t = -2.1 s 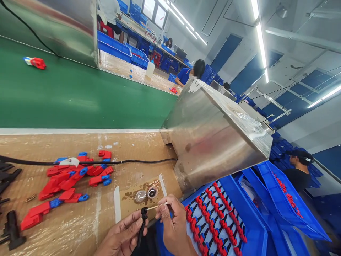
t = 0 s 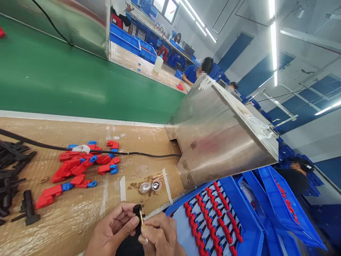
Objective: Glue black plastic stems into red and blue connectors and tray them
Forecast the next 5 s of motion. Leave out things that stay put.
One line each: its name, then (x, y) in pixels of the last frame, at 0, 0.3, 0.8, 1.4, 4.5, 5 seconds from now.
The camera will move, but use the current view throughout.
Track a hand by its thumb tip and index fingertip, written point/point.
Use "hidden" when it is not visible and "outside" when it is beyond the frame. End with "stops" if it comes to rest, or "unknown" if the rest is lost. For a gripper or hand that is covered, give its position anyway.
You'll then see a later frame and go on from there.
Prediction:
black plastic stem: (137, 220) (136, 219) (133, 220) (127, 228) hidden hidden
thin wooden glue swab: (146, 218) (144, 220) (142, 208) (140, 209) hidden hidden
red and blue connector: hidden hidden hidden hidden (93, 216) (127, 209)
left hand: (143, 216)/(140, 211) (141, 220)/(139, 215) (137, 220)/(136, 217) (132, 227)/(134, 219) unknown

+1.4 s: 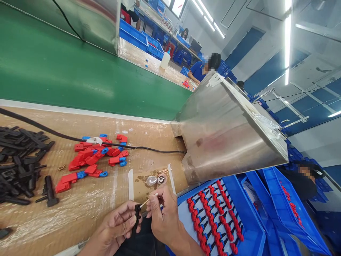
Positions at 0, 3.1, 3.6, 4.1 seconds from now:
black plastic stem: (136, 217) hidden hidden (95, 228)
red and blue connector: hidden (107, 203) (138, 199) (126, 211)
right hand: (152, 197)/(149, 201) (107, 201)/(107, 203) (147, 204)/(141, 196) (126, 217)/(121, 216)

